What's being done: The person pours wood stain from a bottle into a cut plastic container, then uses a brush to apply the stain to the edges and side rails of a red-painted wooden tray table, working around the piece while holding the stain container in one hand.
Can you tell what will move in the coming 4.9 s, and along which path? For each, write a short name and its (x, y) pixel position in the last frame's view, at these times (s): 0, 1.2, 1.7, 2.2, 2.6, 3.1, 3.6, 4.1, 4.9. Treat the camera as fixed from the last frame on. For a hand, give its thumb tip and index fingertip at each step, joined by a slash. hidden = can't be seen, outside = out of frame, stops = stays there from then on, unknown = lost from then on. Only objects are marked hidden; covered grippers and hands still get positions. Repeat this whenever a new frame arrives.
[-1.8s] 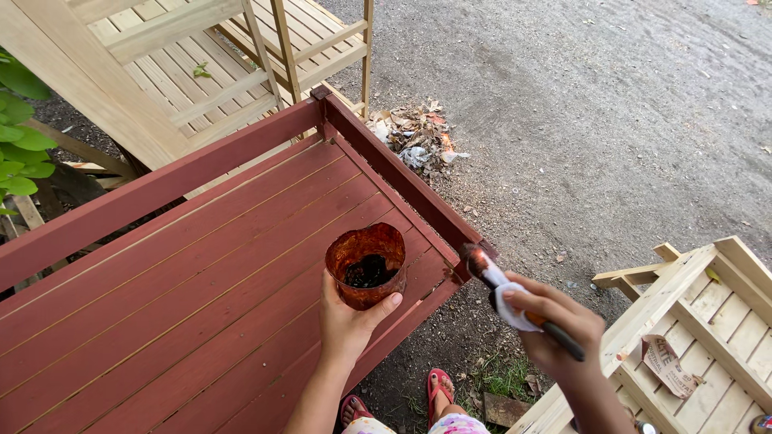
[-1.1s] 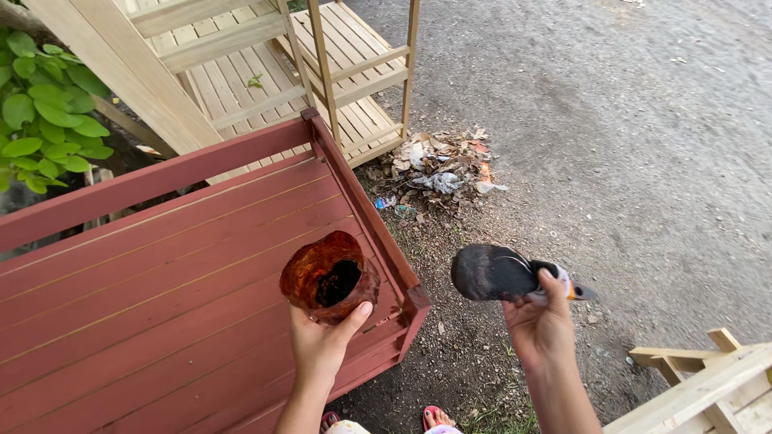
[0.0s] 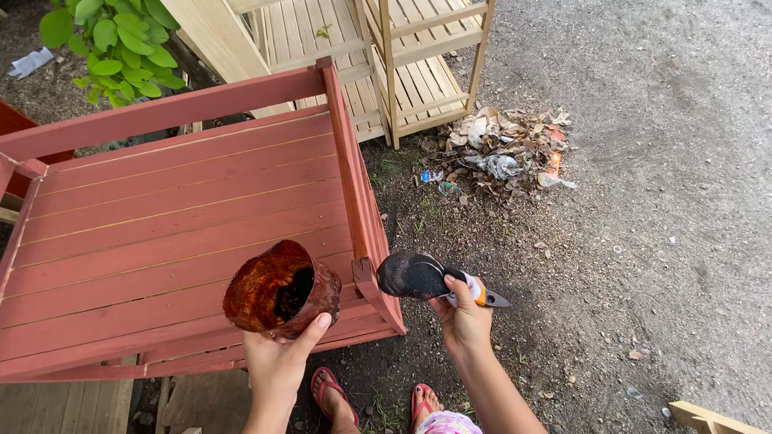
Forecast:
stained cut plastic container: (282, 291) (280, 282) (281, 278) (275, 277) (276, 276) (284, 271) (280, 247) (250, 244) (246, 290)
paintbrush wrapped with white cloth: (439, 281) (440, 294) (442, 297) (431, 271) (435, 293) (435, 299) (466, 261) (414, 211) (395, 230)
left hand: (321, 315)/(288, 283) (321, 306)/(289, 276) (322, 301)/(289, 273) (317, 302)/(286, 275) (316, 300)/(283, 270) (323, 296)/(289, 265) (317, 272)/(284, 239) (298, 244)/(247, 229) (295, 279)/(233, 288)
right hand: (449, 277)/(455, 275) (443, 286)/(453, 286) (446, 288)/(458, 289) (443, 267)/(449, 264) (436, 286)/(444, 285) (431, 291)/(439, 291) (480, 259)/(488, 255) (424, 200)/(430, 195) (401, 215)/(401, 212)

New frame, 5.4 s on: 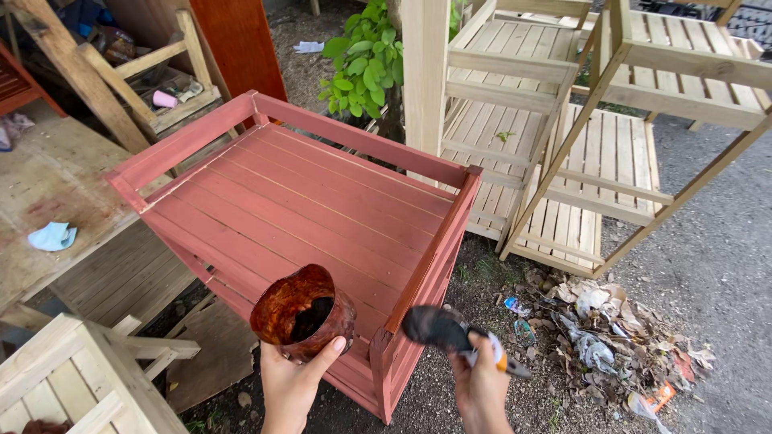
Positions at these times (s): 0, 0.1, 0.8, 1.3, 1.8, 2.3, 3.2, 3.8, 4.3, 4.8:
stained cut plastic container: (303, 313) (304, 313) (319, 307) (316, 285) (305, 291) (305, 290) (317, 289) (316, 288) (331, 283) (342, 282)
paintbrush wrapped with white cloth: (461, 338) (455, 359) (459, 349) (445, 343) (436, 336) (458, 309) (440, 322) (481, 268) (477, 271) (486, 243)
left hand: (338, 334)/(301, 302) (337, 337)/(300, 306) (351, 332)/(315, 303) (353, 306)/(309, 277) (348, 307)/(295, 283) (349, 308)/(300, 283) (358, 309)/(309, 283) (359, 308)/(311, 282) (371, 303)/(325, 276) (384, 303)/(338, 277)
right hand: (475, 336)/(479, 335) (468, 356)/(470, 354) (473, 346)/(478, 347) (455, 337)/(457, 335) (446, 328)/(448, 327) (461, 309)/(467, 307) (431, 331)/(438, 325) (491, 275)/(497, 270) (478, 282)/(487, 276) (488, 252)/(498, 245)

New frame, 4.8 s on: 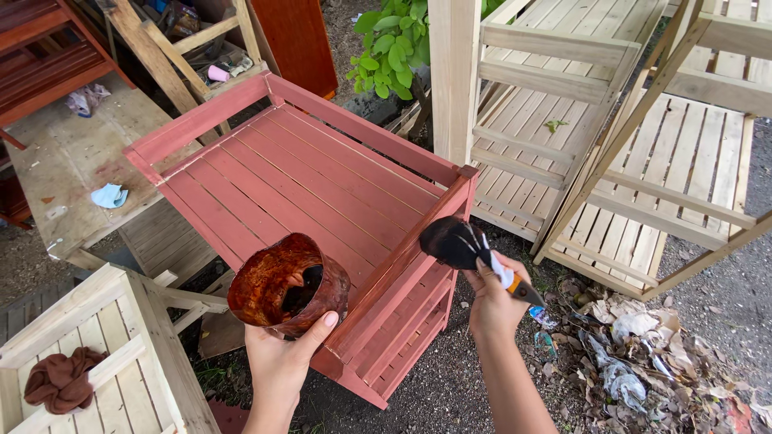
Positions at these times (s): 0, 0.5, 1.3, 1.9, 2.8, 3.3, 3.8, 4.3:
stained cut plastic container: (288, 286) (286, 291) (303, 264) (315, 249) (343, 237) (355, 228) stops
paintbrush wrapped with white cloth: (479, 257) (471, 238) (445, 306) (478, 240) (503, 195) (498, 204) (492, 214) (500, 210)
left hand: (328, 314)/(289, 278) (328, 314)/(288, 285) (339, 290)/(303, 255) (354, 273)/(315, 242) (383, 258)/(340, 229) (394, 249)/(353, 223) stops
right hand: (480, 267)/(493, 261) (471, 246)/(479, 235) (438, 311)/(440, 303) (469, 248)/(478, 241) (497, 200)/(505, 191) (491, 211)/(497, 201) (492, 227)/(497, 212) (493, 214)/(501, 208)

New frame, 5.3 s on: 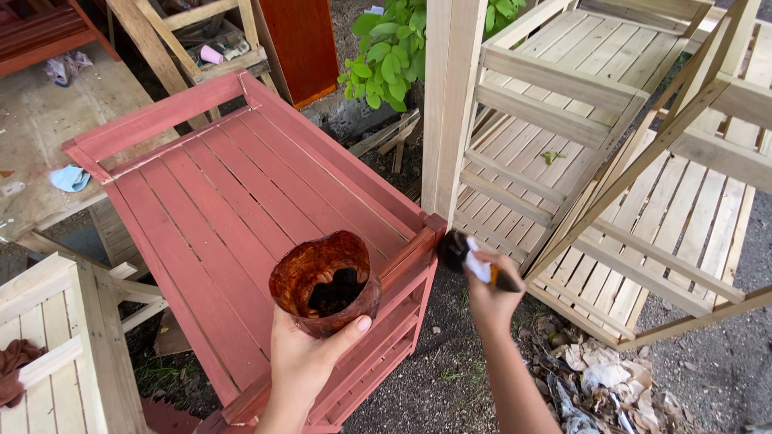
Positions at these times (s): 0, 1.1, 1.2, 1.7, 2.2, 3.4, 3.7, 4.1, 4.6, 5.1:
stained cut plastic container: (324, 283) (298, 292) (293, 292) (304, 290) (291, 298) (307, 301) (306, 299) (305, 301) (290, 297) (258, 310)
paintbrush wrapped with white cloth: (475, 262) (423, 287) (420, 283) (415, 278) (420, 296) (423, 283) (419, 279) (447, 302) (482, 288) (428, 308)
left hand: (364, 312)/(322, 271) (338, 323)/(292, 281) (335, 325)/(289, 282) (346, 324)/(299, 278) (334, 329)/(291, 287) (349, 335)/(304, 292) (347, 332)/(304, 288) (345, 333)/(302, 290) (334, 330)/(290, 287) (303, 340)/(258, 298)
right hand: (464, 264)/(474, 258) (436, 322)/(427, 313) (434, 319)/(423, 309) (431, 310)/(411, 298) (439, 336)/(427, 330) (435, 318)/(421, 306) (430, 312)/(412, 299) (452, 318)/(443, 310) (492, 290)/(498, 279) (424, 311)/(431, 298)

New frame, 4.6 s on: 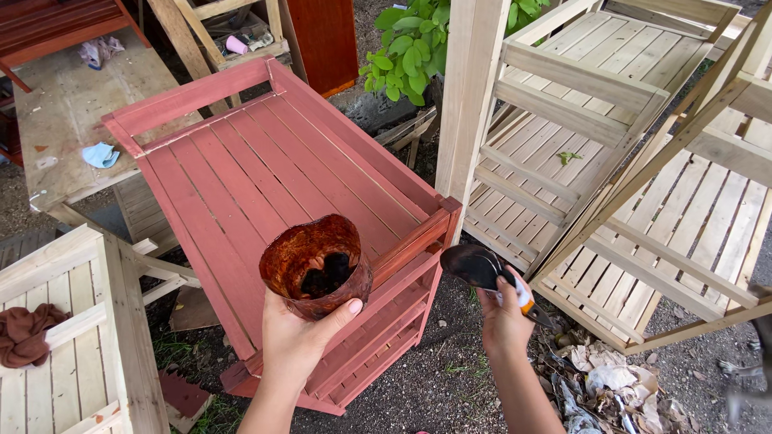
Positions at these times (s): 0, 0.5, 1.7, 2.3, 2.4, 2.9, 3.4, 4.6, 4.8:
stained cut plastic container: (315, 266) (285, 277) (239, 294) (194, 328) (187, 331) (173, 356) (140, 399) (172, 372) (181, 364)
paintbrush wrapped with white cloth: (495, 277) (441, 293) (435, 305) (418, 315) (392, 335) (410, 305) (320, 354) stops
left hand: (355, 299)/(314, 258) (325, 307)/(284, 266) (276, 326)/(239, 285) (233, 360)/(197, 312) (227, 363)/(188, 318) (225, 386)/(170, 343) (204, 418)/(140, 385) (233, 394)/(174, 358) (239, 392)/(181, 355)
right hand: (505, 280)/(511, 269) (436, 296)/(444, 284) (430, 308)/(437, 294) (414, 319)/(422, 306) (384, 338)/(393, 325) (403, 310)/(411, 295) (318, 356)/(320, 341) (319, 358)/(320, 345) (318, 351)/(319, 346)

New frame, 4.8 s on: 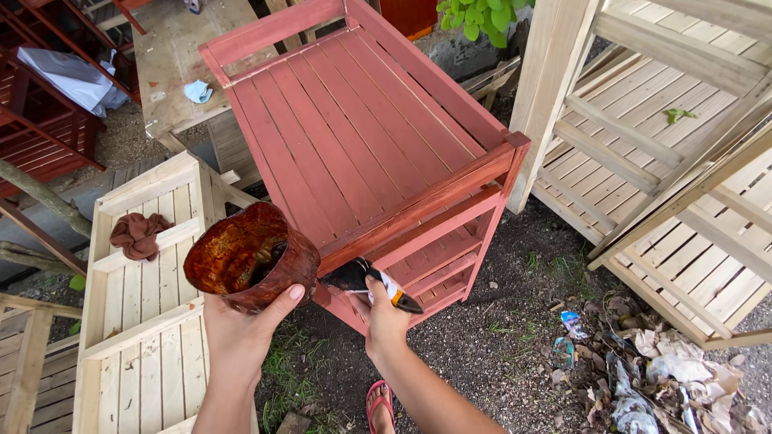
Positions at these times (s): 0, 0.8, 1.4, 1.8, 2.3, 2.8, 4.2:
stained cut plastic container: (251, 257) (261, 260) (255, 264) (250, 269) (230, 299) (233, 281) (319, 214)
paintbrush wrapped with white cloth: (370, 283) (379, 288) (361, 295) (386, 280) (426, 266) (443, 299) (519, 221)
left hand: (297, 291)/(251, 250) (306, 291)/(260, 252) (302, 291)/(253, 253) (298, 297)/(248, 259) (282, 325)/(227, 286) (279, 310)/(238, 269) (349, 248)/(322, 206)
right hand: (371, 279)/(373, 276) (377, 292)/(377, 276) (353, 302)/(354, 281) (379, 285)/(394, 282) (422, 272)/(438, 272) (445, 298)/(456, 300) (510, 220)/(523, 220)

